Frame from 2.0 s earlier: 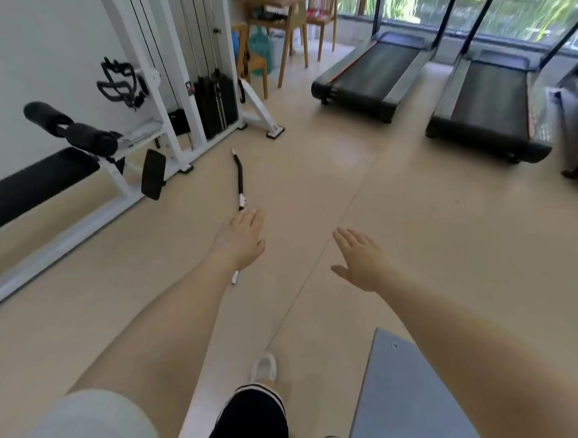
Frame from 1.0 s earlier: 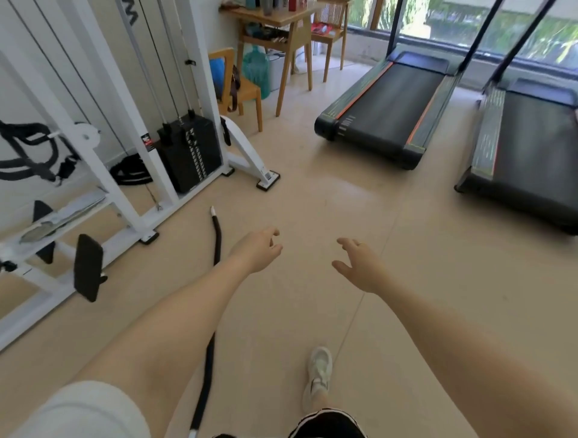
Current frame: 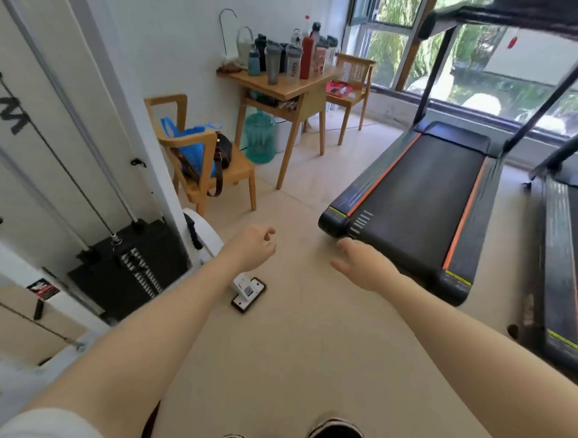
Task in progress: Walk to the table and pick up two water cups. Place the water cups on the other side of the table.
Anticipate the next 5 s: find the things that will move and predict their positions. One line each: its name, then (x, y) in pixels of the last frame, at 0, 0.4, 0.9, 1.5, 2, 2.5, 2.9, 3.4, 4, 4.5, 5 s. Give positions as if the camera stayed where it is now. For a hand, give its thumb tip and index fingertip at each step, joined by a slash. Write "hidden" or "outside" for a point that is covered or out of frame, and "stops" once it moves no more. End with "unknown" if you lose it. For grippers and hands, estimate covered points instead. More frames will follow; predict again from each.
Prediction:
dark translucent DODGE bottle: (315, 38) (315, 38) (315, 38) (315, 38) (315, 38) (315, 38) (317, 36) (316, 41) outside outside (259, 5)
clear shaker with gray lid and pink print: (331, 49) (331, 49) (331, 49) (331, 49) (331, 49) (331, 49) (331, 47) (332, 45) (330, 5) (303, 1) (274, 27)
left hand: (276, 240)/(275, 228) (297, 168)/(291, 162) (291, 96)/(289, 92) (303, 52)/(303, 50) (320, 14)/(321, 10) (322, 17)/(319, 11) (321, 34)/(312, 30) (320, 39)/(309, 35) outside outside outside
right hand: (331, 258)/(339, 241) (331, 167)/(334, 165) (313, 111)/(312, 115) (316, 56)/(315, 59) (330, 27)/(329, 28) (328, 24)/(328, 21) (331, 39)/(325, 33) (338, 46)/(329, 30) (331, 4)/outside outside (273, 19)/(263, 11)

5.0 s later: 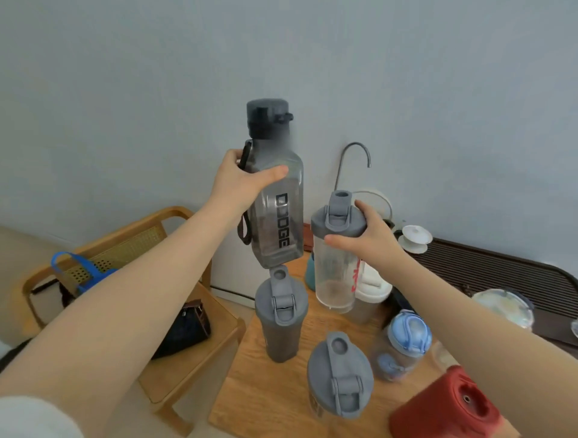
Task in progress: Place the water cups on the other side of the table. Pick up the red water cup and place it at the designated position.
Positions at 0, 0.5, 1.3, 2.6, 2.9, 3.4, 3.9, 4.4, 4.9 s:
dark translucent DODGE bottle: (274, 188) (274, 211) (285, 242) (288, 248) (288, 248) (288, 244) (275, 225) (274, 212) (276, 217)
clear shaker with gray lid and pink print: (337, 255) (307, 263) (316, 272) stops
tall red bottle: (444, 411) (444, 411) (444, 411) (436, 408) (435, 321) (358, 173) (329, 167) (303, 216) (303, 224)
left hand: (288, 167)/(260, 152) (284, 212)/(269, 189) (295, 249)/(285, 224) (340, 347)/(350, 307) (300, 262)/(302, 232) (300, 233)/(300, 194) (294, 211)/(292, 189) (294, 199)/(282, 179) (279, 225)/(281, 200)
right hand: (324, 237)/(351, 197) (302, 280)/(318, 221) (344, 276)/(349, 238) (427, 394)/(469, 358) (431, 268)/(475, 230) (353, 138)/(389, 113) (321, 141)/(347, 122) (296, 205)/(315, 184) (298, 224)/(326, 195)

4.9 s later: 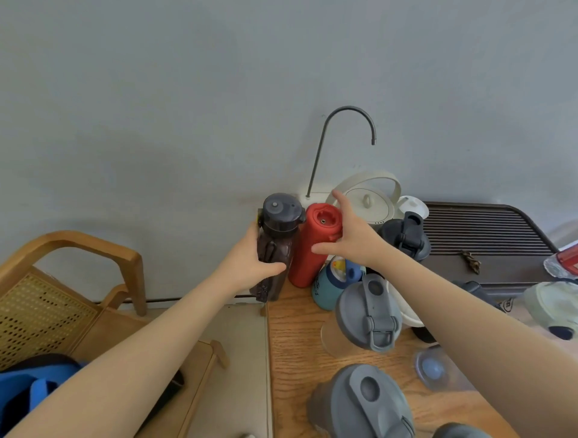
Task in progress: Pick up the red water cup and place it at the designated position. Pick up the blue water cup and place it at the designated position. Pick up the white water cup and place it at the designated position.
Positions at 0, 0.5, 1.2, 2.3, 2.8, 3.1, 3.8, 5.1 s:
dark translucent DODGE bottle: (275, 248) (280, 250) (290, 254) (290, 234) stops
clear shaker with gray lid and pink print: (361, 321) (361, 321) (361, 321) (361, 321) (368, 321) (322, 310) (321, 328) (316, 322)
tall red bottle: (313, 246) (324, 239) stops
teal bottle with blue lid: (335, 284) (333, 283) (460, 236) (427, 396) (422, 394) stops
frosted shaker with white lid: (406, 307) (406, 307) (406, 307) (406, 307) (404, 308) (393, 309) (378, 342) (381, 343)
tall black shaker: (403, 240) (403, 240) (403, 240) (403, 240) (403, 240) (403, 240) (403, 240) (357, 256)
left hand: (288, 263)/(272, 218) (294, 267)/(267, 227) (306, 264)/(272, 232) (392, 321)/(386, 286) (381, 347)/(383, 283) (332, 339)/(340, 283) (352, 289)/(343, 253) (305, 257)/(290, 217)
right hand: (313, 252)/(332, 195) (334, 290)/(331, 257) (470, 237)/(463, 191) (447, 408)/(413, 367) (409, 309)/(418, 265) (391, 328)/(397, 265) (388, 374)/(375, 304) (350, 253)/(356, 203)

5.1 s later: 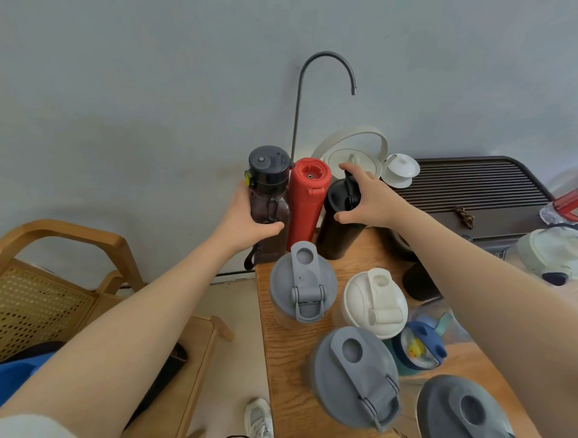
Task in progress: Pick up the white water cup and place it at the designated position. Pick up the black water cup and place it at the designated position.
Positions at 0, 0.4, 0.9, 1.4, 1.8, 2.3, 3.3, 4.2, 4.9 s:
dark translucent DODGE bottle: (268, 205) (272, 203) (284, 204) (283, 206) (284, 204) (290, 196) stops
clear shaker with gray lid and pink print: (301, 291) (301, 291) (301, 291) (301, 291) (301, 291) (301, 291) (306, 282) (306, 270) (297, 283)
tall red bottle: (306, 201) (307, 203) (320, 207) (327, 206) stops
frosted shaker with white lid: (370, 305) (370, 305) (370, 305) (370, 305) (370, 305) (370, 305) (353, 277) (354, 280) (373, 322)
tall black shaker: (341, 219) (347, 233) (347, 233) (357, 221) (369, 217) (376, 210) stops
left hand: (286, 225)/(268, 183) (288, 224)/(269, 182) (300, 225)/(283, 183) (300, 227)/(284, 187) (299, 226)/(283, 186) (291, 220)/(251, 171) (321, 306)/(317, 231) (321, 280)/(321, 224) outside/(372, 331)
right hand: (334, 217)/(339, 163) (306, 214)/(298, 153) (315, 211)/(311, 154) (352, 226)/(366, 167) (363, 221)/(384, 167) (382, 217)/(399, 168) (357, 293)/(335, 242) (360, 297)/(347, 252) (367, 342)/(341, 281)

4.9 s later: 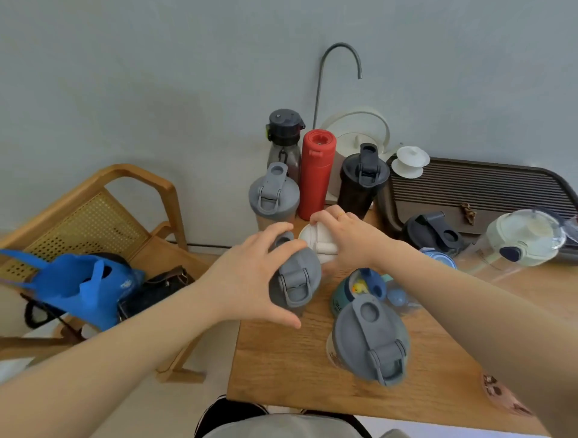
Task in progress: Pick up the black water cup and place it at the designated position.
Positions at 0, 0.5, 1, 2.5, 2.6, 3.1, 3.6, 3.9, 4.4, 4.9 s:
clear shaker with gray lid and pink print: (275, 200) (275, 200) (275, 200) (275, 200) (275, 200) (275, 200) (266, 206) (272, 213) (279, 213) (273, 206)
frosted shaker with white lid: (318, 244) (292, 288) (248, 319) stops
smoky gray shaker with gray lid: (294, 275) (235, 261) (236, 274) (321, 218) (316, 219) (312, 216) (310, 213) (317, 214) stops
clear Folies shaker with gray lid: (367, 340) (367, 340) (367, 340) (365, 217) (364, 218) (356, 225) (374, 220) stops
left hand: (302, 320)/(307, 239) (238, 297)/(235, 225) (219, 321)/(236, 225) (325, 225)/(331, 167) (323, 231)/(333, 175) (306, 221)/(321, 170) (281, 210)/(266, 162) (278, 219)/(265, 172) (281, 224)/(265, 173) (286, 283)/(297, 242)
right hand: (318, 270)/(311, 222) (298, 295)/(288, 247) (312, 312)/(341, 256) (349, 210)/(376, 154) (347, 213)/(375, 158) (338, 219)/(371, 174) (292, 231)/(305, 173) (310, 223)/(313, 182) (308, 230)/(315, 182) (345, 295)/(365, 259)

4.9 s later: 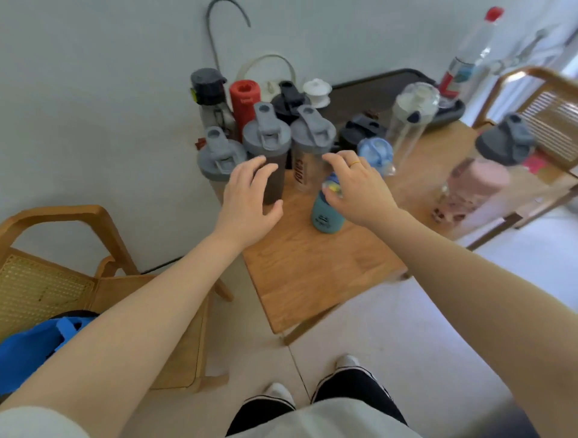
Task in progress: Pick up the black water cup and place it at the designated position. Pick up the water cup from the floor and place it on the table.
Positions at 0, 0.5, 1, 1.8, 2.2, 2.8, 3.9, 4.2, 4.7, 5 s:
teal bottle with blue lid: (328, 208) (328, 208) (328, 208) (328, 208) (328, 208) (328, 208) (328, 208) (328, 208) (331, 202) (309, 212)
frosted shaker with white lid: (276, 216) (276, 216) (276, 216) (276, 216) (325, 275) (332, 280) outside (504, 210) (379, 202) (351, 201)
left hand: (280, 200)/(272, 166) (414, 316)/(420, 295) (404, 360)/(405, 343) (354, 312)/(354, 300) (338, 284)/(339, 273) (341, 290)/(344, 274) (549, 256)/(532, 244) (434, 212)/(435, 194) (346, 205)/(326, 160) (315, 213)/(303, 177)
right hand: (326, 187)/(326, 156) (469, 311)/(465, 295) (447, 354)/(444, 340) (385, 324)/(387, 315) (361, 300)/(364, 293) (365, 302)/(366, 298) outside (489, 221)/(535, 162) (366, 213)/(393, 168) (341, 214)/(365, 169)

